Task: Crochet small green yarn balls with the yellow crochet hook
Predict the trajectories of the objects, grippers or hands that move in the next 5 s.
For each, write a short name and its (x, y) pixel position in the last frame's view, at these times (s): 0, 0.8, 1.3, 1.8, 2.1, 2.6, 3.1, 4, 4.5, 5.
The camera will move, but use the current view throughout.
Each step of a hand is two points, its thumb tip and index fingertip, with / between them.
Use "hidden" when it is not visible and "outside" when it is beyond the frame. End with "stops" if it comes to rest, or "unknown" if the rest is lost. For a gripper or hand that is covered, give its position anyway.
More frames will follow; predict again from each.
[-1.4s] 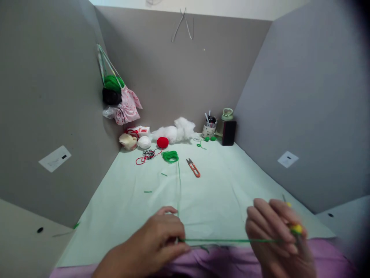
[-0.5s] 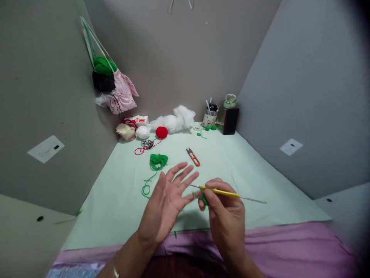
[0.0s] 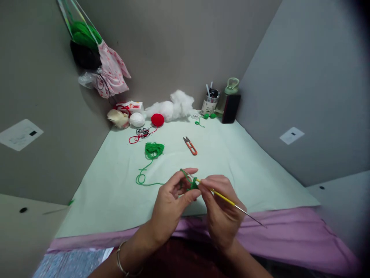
yellow crochet hook: (225, 199) (213, 193) (213, 187) (212, 191) (218, 191) (212, 190) (213, 195) (211, 192) (215, 185) (218, 195)
small green crocheted piece: (195, 184) (190, 184) (193, 184) (192, 183) (188, 184) (188, 187) (188, 191) (195, 208) (195, 192) (192, 187)
left hand: (203, 188)/(197, 171) (193, 185)/(186, 169) (194, 182)/(192, 173) (193, 182)/(189, 169) (192, 184)/(185, 166) (194, 187)/(182, 163) (197, 194)/(173, 154) (136, 160)/(133, 154) (89, 156)/(137, 172) (195, 186)/(189, 164)
right hand: (200, 185)/(200, 183) (189, 187)/(190, 183) (194, 182)/(198, 177) (194, 182)/(194, 180) (198, 184)/(194, 185) (196, 185)/(194, 183) (191, 191)/(189, 190) (193, 203)/(196, 201) (196, 186)/(200, 185) (193, 187)/(194, 188)

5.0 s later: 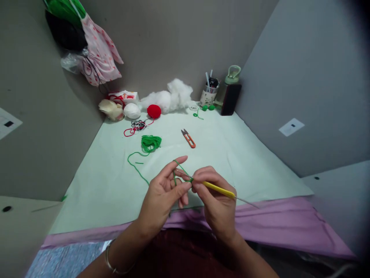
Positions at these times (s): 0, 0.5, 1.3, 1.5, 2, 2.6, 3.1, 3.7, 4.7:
yellow crochet hook: (219, 189) (210, 176) (216, 178) (217, 179) (214, 176) (215, 176) (216, 176) (216, 178) (229, 193)
left hand: (195, 180)/(187, 157) (192, 177)/(190, 165) (193, 180)/(188, 158) (192, 179)/(188, 160) (190, 179)/(184, 156) (190, 178)/(184, 156) (193, 179)/(184, 156) (190, 179)/(182, 157) (187, 180)/(181, 158)
right hand: (193, 180)/(194, 182) (192, 174)/(193, 171) (200, 176)/(195, 174) (201, 176)/(196, 173) (200, 176)/(194, 172) (199, 174)/(194, 173) (200, 174)/(195, 171) (198, 176)/(194, 173) (204, 187)/(194, 186)

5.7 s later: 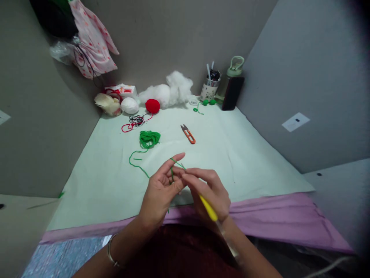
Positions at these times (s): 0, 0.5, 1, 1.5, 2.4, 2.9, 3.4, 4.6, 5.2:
yellow crochet hook: (208, 208) (220, 177) (221, 170) (232, 194) (206, 210) (219, 179) (227, 173) (230, 179) (223, 178)
left hand: (191, 176)/(184, 154) (192, 179)/(188, 159) (187, 173)/(186, 160) (184, 175)/(182, 159) (189, 177)/(184, 158) stops
right hand: (190, 186)/(182, 176) (198, 174)/(193, 174) (206, 169)/(199, 171) (203, 184)/(193, 183) (188, 187)/(181, 178) (196, 174)/(191, 175) (209, 172)/(200, 174) (209, 176)/(200, 178) (203, 174)/(196, 176)

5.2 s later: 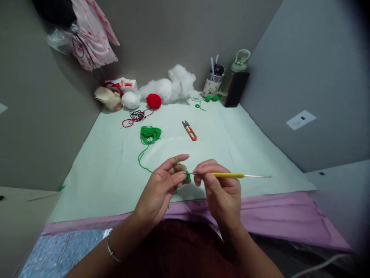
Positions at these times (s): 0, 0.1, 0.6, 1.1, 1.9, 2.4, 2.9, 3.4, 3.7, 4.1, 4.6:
yellow crochet hook: (227, 175) (221, 176) (215, 164) (222, 172) (221, 175) (218, 189) (214, 172) (223, 166) (220, 199) (225, 180) (205, 203)
small green crocheted piece: (187, 178) (192, 177) (186, 173) (176, 175) (180, 178) (178, 175) (181, 175) (181, 175) (176, 175) (174, 174) (179, 172)
left hand: (189, 170)/(187, 156) (193, 174)/(190, 158) (187, 170)/(188, 158) (175, 170)/(178, 158) (181, 169)/(180, 153) (179, 168)/(184, 158) (182, 170)/(182, 157) (181, 172)/(180, 158) (180, 175)/(176, 158) (178, 169)/(179, 155) (182, 171)/(177, 153)
right hand: (205, 171)/(199, 173) (199, 172)/(193, 172) (201, 163)/(195, 165) (200, 171)/(190, 174) (199, 172)/(190, 174) (194, 177)/(185, 172) (194, 169)/(188, 170) (204, 167)/(194, 171) (191, 185)/(177, 183) (200, 174)/(190, 174) (184, 180)/(174, 176)

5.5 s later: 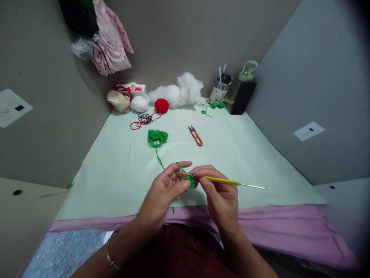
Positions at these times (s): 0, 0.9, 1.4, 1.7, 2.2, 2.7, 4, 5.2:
yellow crochet hook: (221, 181) (227, 172) (234, 198) (213, 221) (227, 174) (232, 189) (205, 223) (228, 179)
small green crocheted piece: (190, 182) (192, 183) (189, 179) (193, 182) (188, 179) (185, 176) (190, 181) (184, 179)
left hand: (193, 180)/(191, 164) (193, 178)/(188, 160) (191, 179)/(187, 162) (193, 178)/(192, 163) (188, 174)/(187, 157) (188, 172)/(192, 163) (193, 180)/(189, 160) (187, 174)/(186, 161)
right hand: (200, 177)/(194, 176) (211, 172)/(205, 175) (205, 187)/(195, 187) (196, 190)/(187, 185) (209, 173)/(202, 176) (205, 180)/(198, 175) (191, 192)/(187, 185) (207, 175)/(201, 176)

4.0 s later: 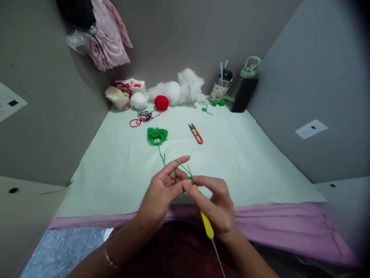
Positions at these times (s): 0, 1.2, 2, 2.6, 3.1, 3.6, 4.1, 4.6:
yellow crochet hook: (206, 222) (230, 177) (231, 174) (237, 180) (227, 195) (226, 170) (235, 184) (235, 190)
left hand: (193, 178)/(189, 158) (187, 171)/(186, 159) (188, 174)/(188, 160) (186, 170)/(187, 156) (189, 171)/(192, 161) (192, 175)/(189, 159) (189, 175)/(187, 159) (188, 171)/(189, 159)
right hand: (191, 190)/(187, 183) (208, 173)/(202, 174) (211, 173)/(202, 175) (213, 173)/(204, 174) (201, 178)/(193, 174) (209, 168)/(200, 169) (210, 180)/(200, 178) (208, 180)/(198, 177)

